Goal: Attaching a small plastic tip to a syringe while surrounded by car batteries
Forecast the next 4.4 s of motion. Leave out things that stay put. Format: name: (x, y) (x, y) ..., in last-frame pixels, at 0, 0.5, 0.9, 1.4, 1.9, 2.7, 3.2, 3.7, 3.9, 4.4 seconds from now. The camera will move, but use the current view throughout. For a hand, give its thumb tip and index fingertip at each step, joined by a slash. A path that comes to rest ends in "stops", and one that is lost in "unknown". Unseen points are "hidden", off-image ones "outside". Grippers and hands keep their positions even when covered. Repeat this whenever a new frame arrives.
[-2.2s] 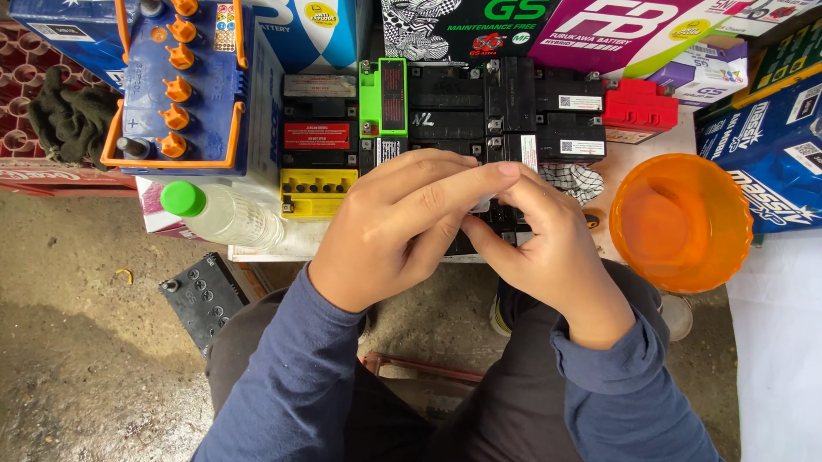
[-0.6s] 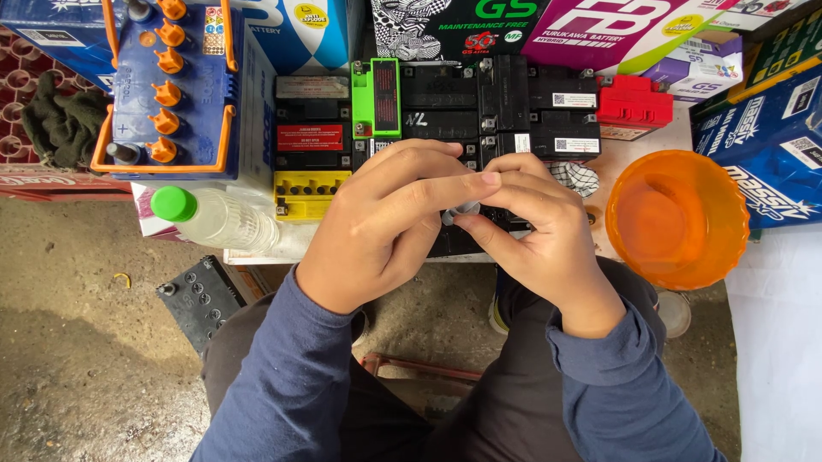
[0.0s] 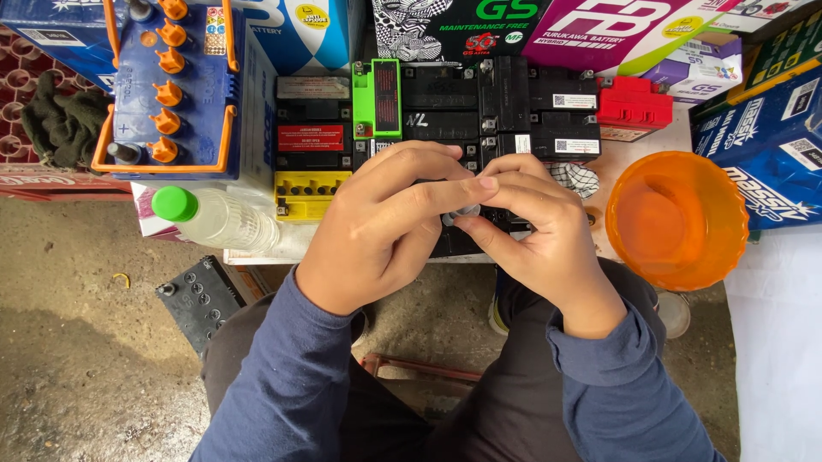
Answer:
left hand: (425, 191)/(482, 189) (425, 191)/(488, 187) (429, 189)/(485, 193) (436, 185)/(484, 192) (433, 184)/(481, 195) (414, 186)/(479, 180) (395, 178)/(453, 138) (390, 188)/(451, 139) (389, 187)/(447, 139) (389, 173)/(442, 135)
right hand: (458, 216)/(465, 201) (460, 218)/(461, 197) (458, 214)/(458, 201) (459, 215)/(461, 203) (458, 215)/(460, 204) (455, 219)/(461, 192) (460, 212)/(451, 200) (461, 211)/(457, 214) (463, 214)/(457, 213) (460, 210)/(445, 187)

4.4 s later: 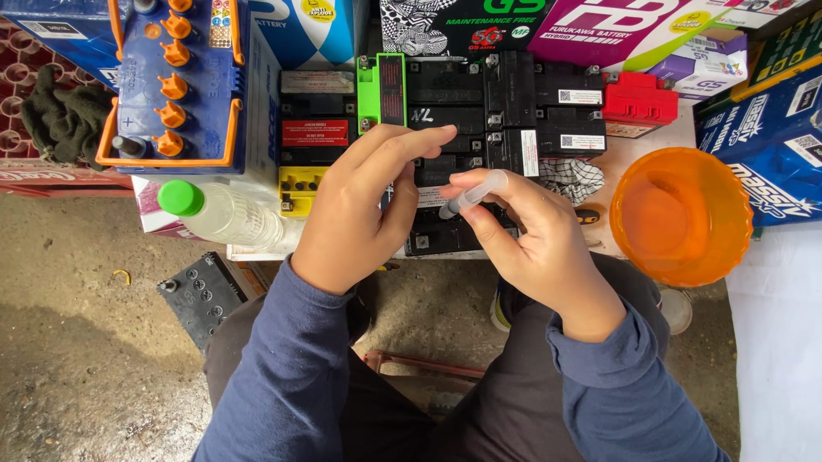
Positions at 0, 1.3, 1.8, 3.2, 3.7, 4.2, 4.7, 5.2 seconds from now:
clear plastic syringe: (474, 195) (449, 210) (451, 211) (449, 213) (449, 212) (449, 213) (449, 213) hidden
left hand: (396, 169)/(450, 131) (413, 181)/(472, 181) (407, 180)/(470, 183) (396, 182)/(462, 193) (398, 177)/(459, 195) (398, 183)/(457, 199) (392, 180)/(457, 200) (400, 182)/(464, 201)

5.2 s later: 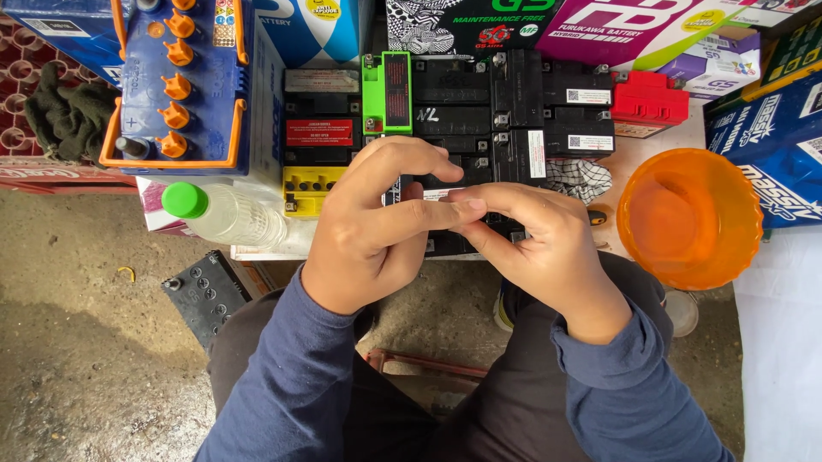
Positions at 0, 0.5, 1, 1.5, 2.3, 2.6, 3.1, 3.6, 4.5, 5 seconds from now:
left hand: (409, 186)/(476, 206) (422, 202)/(481, 210) (460, 211)/(486, 207) (455, 210)/(484, 206) (455, 209)/(484, 206) (458, 209)/(485, 205) (455, 206)/(484, 203) (445, 202)/(491, 194) (438, 199)/(485, 197) (435, 201)/(485, 201)
right hand: (461, 215)/(457, 199) (461, 220)/(467, 201) (470, 218)/(469, 197) (465, 218)/(472, 199) (465, 218)/(471, 201) (467, 216)/(473, 199) (464, 215)/(472, 199) (471, 208)/(479, 192) (462, 210)/(473, 194) (463, 210)/(472, 193)

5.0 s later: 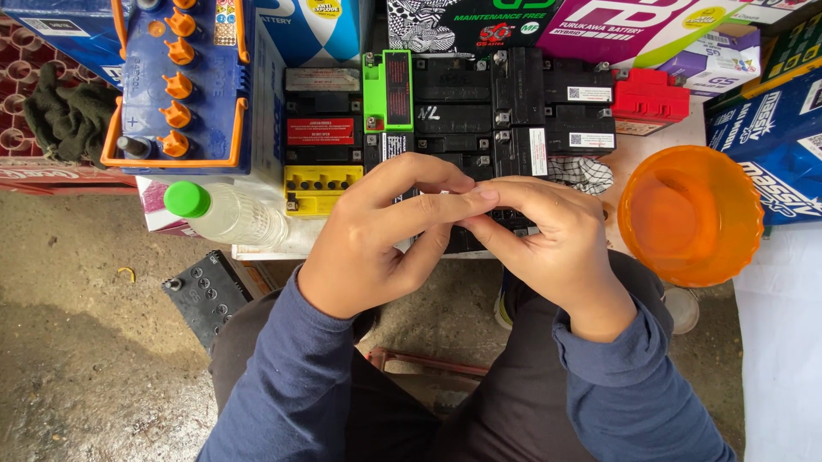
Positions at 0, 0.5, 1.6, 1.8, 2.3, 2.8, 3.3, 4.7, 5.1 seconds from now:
clear plastic syringe: hidden hidden hidden hidden hidden (474, 210) (472, 204) (476, 197) (478, 194)
left hand: (438, 199)/(489, 199) (443, 200)/(486, 202) (441, 204)/(489, 203) (439, 204)/(487, 202) (442, 203)/(486, 202) (473, 209)/(484, 195) (470, 205)/(472, 182) (471, 198)/(465, 157) (467, 195)/(463, 157)

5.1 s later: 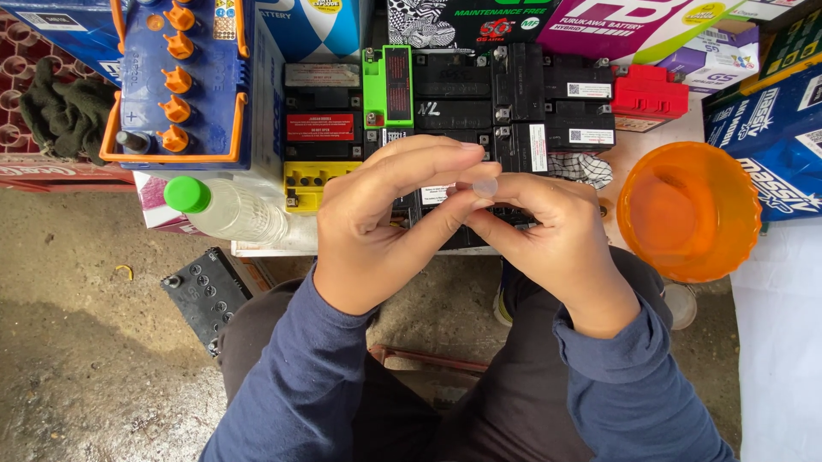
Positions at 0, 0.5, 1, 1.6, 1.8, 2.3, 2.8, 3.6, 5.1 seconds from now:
clear plastic syringe: (483, 189) (483, 188) (484, 184) (478, 189) (468, 187) (453, 208) (450, 210) (443, 210) (438, 213)
left hand: (473, 190)/(470, 151) (473, 193)/(467, 157) (473, 190)/(462, 156) (433, 187)/(436, 120) (438, 196)/(456, 160) (408, 192)/(471, 182) (409, 188)/(465, 183) (413, 183)/(462, 185) (411, 179)/(448, 197)
right hand: (467, 210)/(475, 194) (464, 211)/(470, 193) (466, 208)/(474, 198) (448, 212)/(452, 203) (445, 206)/(448, 194) (444, 213)/(452, 188) (440, 214)/(447, 197) (441, 212)/(444, 200) (439, 216)/(440, 200)

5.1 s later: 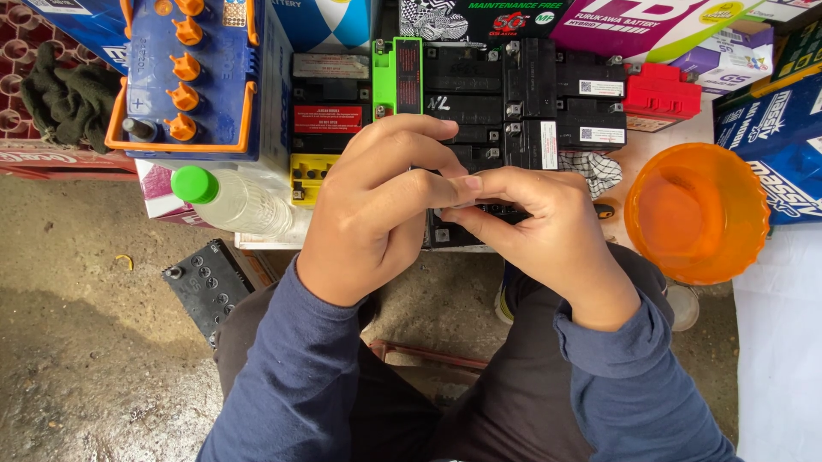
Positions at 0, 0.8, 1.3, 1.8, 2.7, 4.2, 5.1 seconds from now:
clear plastic syringe: (453, 207) (451, 205) (452, 205) (456, 206) hidden (492, 185) (493, 205)
left hand: (430, 171)/(466, 190) (431, 159)/(467, 185) (422, 165)/(462, 194) (424, 178)/(464, 206) (419, 185)/(466, 208) (424, 182)/(495, 172) (487, 200)/(502, 192)
right hand: (451, 210)/(453, 194) (457, 212)/(453, 182) (453, 210)/(447, 191) (443, 212)/(455, 201) (443, 215)/(461, 202) (483, 194)/(487, 178) (480, 208)/(481, 188)

